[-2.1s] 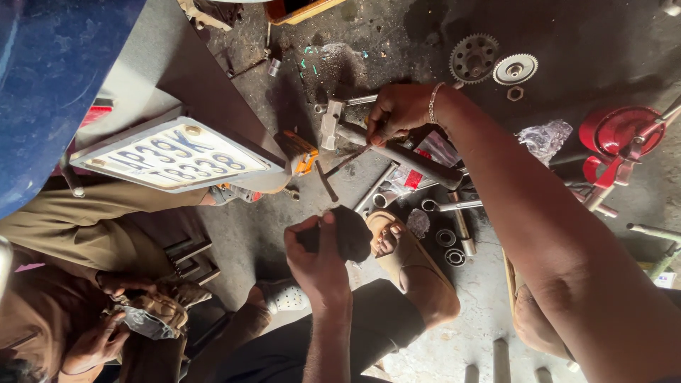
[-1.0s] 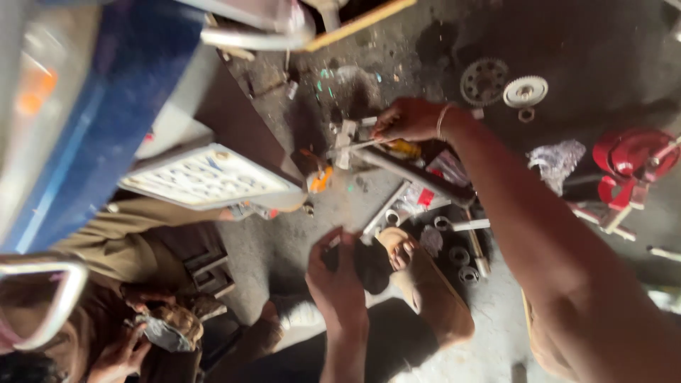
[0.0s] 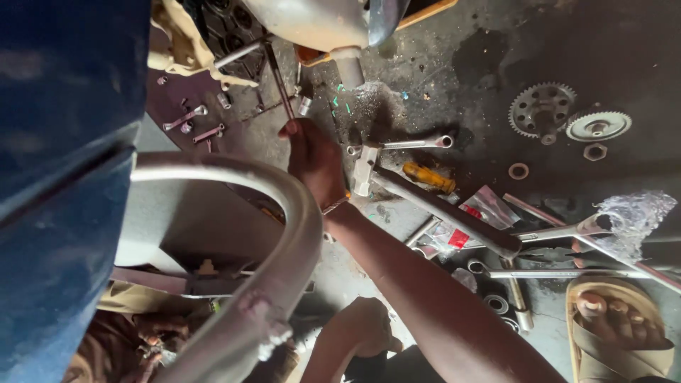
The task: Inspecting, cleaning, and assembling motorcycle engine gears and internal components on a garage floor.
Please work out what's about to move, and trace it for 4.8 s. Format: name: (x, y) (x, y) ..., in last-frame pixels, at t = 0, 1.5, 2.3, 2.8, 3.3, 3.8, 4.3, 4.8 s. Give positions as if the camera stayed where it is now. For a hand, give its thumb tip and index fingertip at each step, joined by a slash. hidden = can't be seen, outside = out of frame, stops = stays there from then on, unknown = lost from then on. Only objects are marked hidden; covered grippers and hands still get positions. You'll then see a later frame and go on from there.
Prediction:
metal T-handle socket wrench: (287, 106) (300, 114) (302, 108) (319, 109) (310, 109) (297, 107) (304, 105) (325, 105)
right hand: (298, 127)/(287, 135) (292, 135)/(284, 142) (307, 126)/(292, 132) (303, 134)/(296, 131) (314, 130)/(301, 135) (306, 130)/(296, 131) (313, 130)/(302, 128) (320, 126)/(307, 126)

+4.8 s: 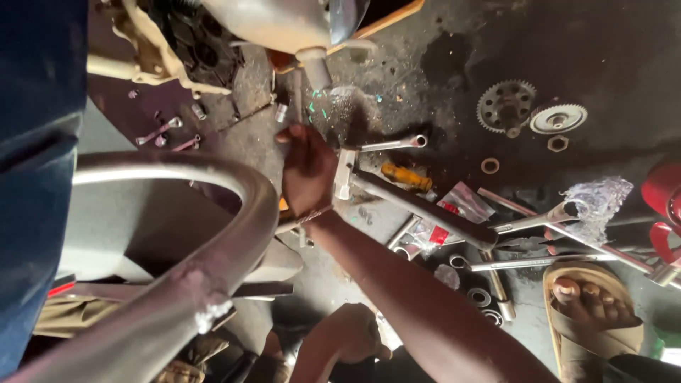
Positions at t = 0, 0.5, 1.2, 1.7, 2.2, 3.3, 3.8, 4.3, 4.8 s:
metal T-handle socket wrench: (295, 109) (276, 114) (307, 112) (274, 108) (265, 109) (267, 97) (280, 99) (279, 107) (257, 112)
left hand: (384, 355)/(367, 341) (383, 356)/(365, 344) (384, 354)/(368, 340) (383, 351)/(364, 336) (383, 352)/(369, 335) (385, 353)/(364, 339) (382, 349)/(367, 333) (383, 351)/(369, 327) (382, 353)/(362, 339)
right hand: (291, 130)/(278, 130) (279, 135)/(268, 139) (303, 134)/(288, 142) (278, 132)/(273, 134) (271, 134)/(263, 140) (278, 120)/(266, 130) (283, 121)/(270, 128) (280, 132)/(269, 135) (271, 127)/(260, 147)

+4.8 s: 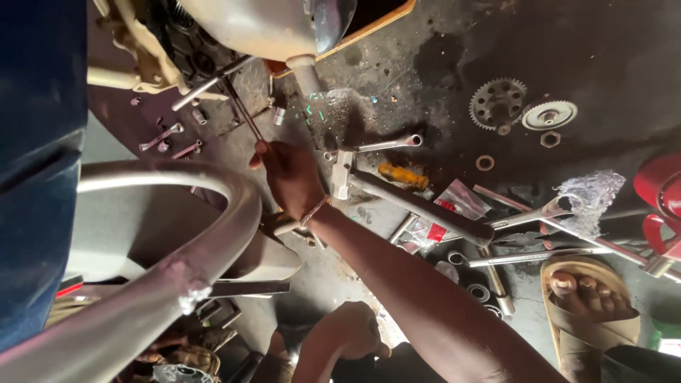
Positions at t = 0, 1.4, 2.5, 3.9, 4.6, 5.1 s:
metal T-handle socket wrench: (252, 127) (261, 120) (263, 112) (275, 111) (264, 84) (258, 90)
left hand: (384, 356)/(364, 343) (384, 355)/(367, 339) (384, 353)/(366, 339) (384, 358)/(367, 345) outside/(375, 382) unknown
right hand: (266, 141)/(257, 159) (266, 134)/(257, 146) (267, 130)/(259, 150) (283, 124)/(271, 127) (267, 91)/(262, 122) (251, 99)/(252, 129)

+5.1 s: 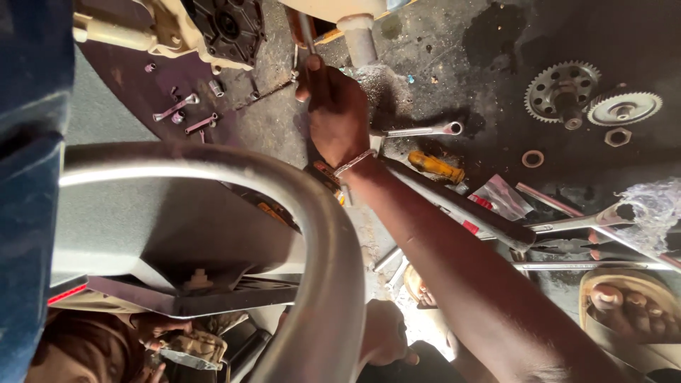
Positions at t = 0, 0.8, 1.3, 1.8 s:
metal T-handle socket wrench: (312, 50) (300, 61) (325, 67) (303, 30)
right hand: (305, 60)/(297, 97) (311, 71)/(303, 99) (321, 81)/(303, 111) (297, 43)/(287, 52)

